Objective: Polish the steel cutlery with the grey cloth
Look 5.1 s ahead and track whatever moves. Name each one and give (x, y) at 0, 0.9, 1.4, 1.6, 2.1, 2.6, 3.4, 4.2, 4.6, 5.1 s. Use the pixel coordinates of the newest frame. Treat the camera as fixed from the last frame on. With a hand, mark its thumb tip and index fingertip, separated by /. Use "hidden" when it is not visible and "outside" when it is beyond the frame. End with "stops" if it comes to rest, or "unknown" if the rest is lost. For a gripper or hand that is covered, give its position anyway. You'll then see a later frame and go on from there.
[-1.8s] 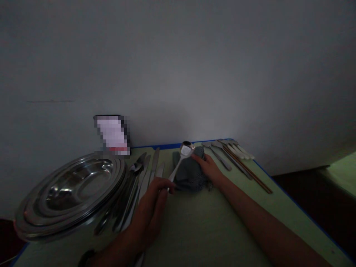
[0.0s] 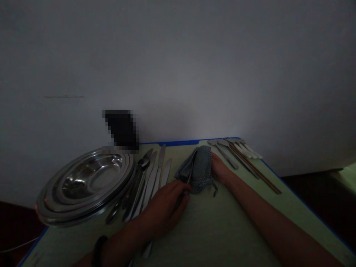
grey cloth: (199, 170) (199, 172) (200, 172) (201, 170) (205, 160) (204, 160) (203, 161) (203, 155) (197, 159) (197, 162)
steel spoon: (190, 177) (194, 183) (194, 183) (195, 182) (199, 167) (193, 166) (190, 163) (192, 164) (191, 171) (189, 179)
left hand: (187, 198)/(195, 191) (150, 128)/(146, 125) (153, 131)/(150, 125) (179, 158)/(175, 150) (193, 185)/(189, 186) (188, 182)/(189, 183) (187, 176)/(189, 174) (188, 178)/(190, 179) (189, 181)/(192, 180) (189, 185)/(189, 189)
right hand: (199, 156)/(196, 155) (199, 159)/(197, 155) (200, 159)/(196, 154) (201, 156)/(199, 154) (206, 150)/(203, 147) unknown

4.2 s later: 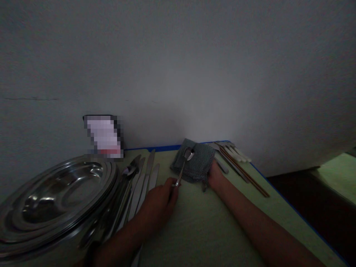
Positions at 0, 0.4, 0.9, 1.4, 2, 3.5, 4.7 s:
grey cloth: (194, 162) (187, 167) (187, 170) (190, 171) (190, 172) stops
steel spoon: (182, 171) (181, 179) (179, 188) (180, 178) (180, 183) (177, 180) (179, 182)
left hand: (178, 188)/(180, 188) (179, 190)/(182, 189) (179, 195)/(179, 200) (178, 186)/(178, 196) (181, 189)/(181, 198) (178, 185)/(178, 192) (179, 189)/(179, 197)
right hand: (200, 151)/(194, 155) (189, 159)/(187, 157) (191, 153)/(186, 159) (190, 167)/(187, 159) (188, 165)/(186, 158) (193, 159)/(187, 157) (186, 162)/(185, 159)

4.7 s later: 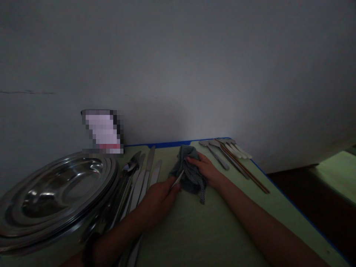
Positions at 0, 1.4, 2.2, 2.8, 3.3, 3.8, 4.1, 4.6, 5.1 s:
grey cloth: (190, 171) (189, 171) (189, 172) (180, 172) (182, 186) (194, 209) (216, 210) (221, 207) (215, 210)
steel spoon: (179, 178) (178, 175) (178, 177) (180, 171) (186, 187) (196, 202) (191, 190) (198, 189) (192, 190)
left hand: (180, 185)/(179, 193) (178, 182)/(180, 187) (179, 183)/(181, 187) (177, 181)/(180, 185) (168, 171)/(168, 181) (177, 182)/(175, 190) (173, 174)/(174, 182) (184, 188)/(183, 173) (180, 180)/(176, 185)
right hand: (187, 159)/(185, 155) (188, 153)/(184, 157) (186, 155)/(184, 154) (189, 153)/(182, 162) (178, 163)/(173, 169) (178, 192)/(179, 198) (200, 194)/(197, 198) (205, 193)/(201, 194) (198, 196)/(196, 197)

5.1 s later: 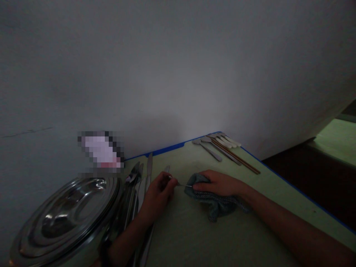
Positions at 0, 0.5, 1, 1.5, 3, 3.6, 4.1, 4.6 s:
grey cloth: (211, 199) (211, 198) (212, 199) (212, 198) (211, 199) (205, 187) (200, 186) (203, 199)
steel spoon: (189, 186) (188, 187) (188, 183) (187, 184) (187, 186) (187, 181) (183, 180) (186, 188)
left hand: (176, 179)/(174, 184) (177, 178)/(175, 183) (177, 179)/(174, 167) (177, 179)/(174, 171) (184, 188)/(179, 182) (180, 183)/(177, 179) (178, 183)/(174, 177) (183, 187)/(179, 181)
right hand: (194, 189)/(194, 192) (192, 189)/(193, 191) (193, 189)/(194, 190) (192, 189)/(192, 189) (195, 191)/(194, 189) (200, 161)/(193, 169) (197, 179)/(191, 175) (191, 190)/(189, 189)

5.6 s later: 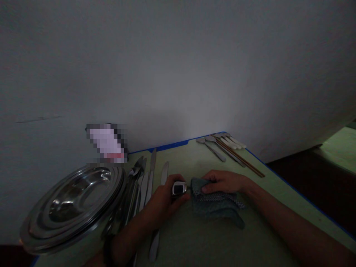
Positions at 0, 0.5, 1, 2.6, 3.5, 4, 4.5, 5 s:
grey cloth: (215, 202) (206, 200) (214, 191) hidden (212, 194) (200, 201) (200, 198) (200, 159)
steel spoon: (192, 189) (184, 184) (193, 181) (195, 175) (192, 180) (180, 177) (168, 171) (175, 177)
left hand: (186, 195)/(184, 183) (180, 176)/(180, 188) (178, 180)/(182, 190) (173, 178)/(181, 185) (173, 174)/(176, 191) (175, 172)/(179, 179) (173, 170)/(175, 174) (177, 176)/(179, 192)
right hand: (203, 193)/(204, 199) (197, 192)/(195, 194) (206, 180)/(205, 183) unknown

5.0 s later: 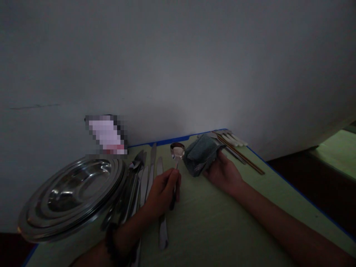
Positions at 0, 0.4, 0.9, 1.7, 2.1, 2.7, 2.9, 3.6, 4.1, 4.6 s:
grey cloth: (201, 154) (196, 153) (178, 156) (184, 157) (182, 157) (186, 162) (185, 160) (186, 163) (185, 160) (187, 162)
left hand: (178, 170)/(180, 185) (179, 169)/(180, 185) (182, 171)/(181, 185) (179, 169)/(181, 177) (179, 168)/(181, 178) (182, 172)/(183, 185) (181, 170)/(179, 184) (181, 169)/(177, 187) (180, 170)/(181, 179) (178, 169)/(184, 181)
right hand: (216, 148)/(203, 148) (202, 146)/(191, 146) (188, 152)/(182, 152) (194, 145)/(186, 148) (190, 148)/(186, 147) (190, 149)/(183, 155) (190, 148)/(186, 150) (190, 149)/(184, 153) (187, 152)/(186, 151) (187, 154)/(184, 154)

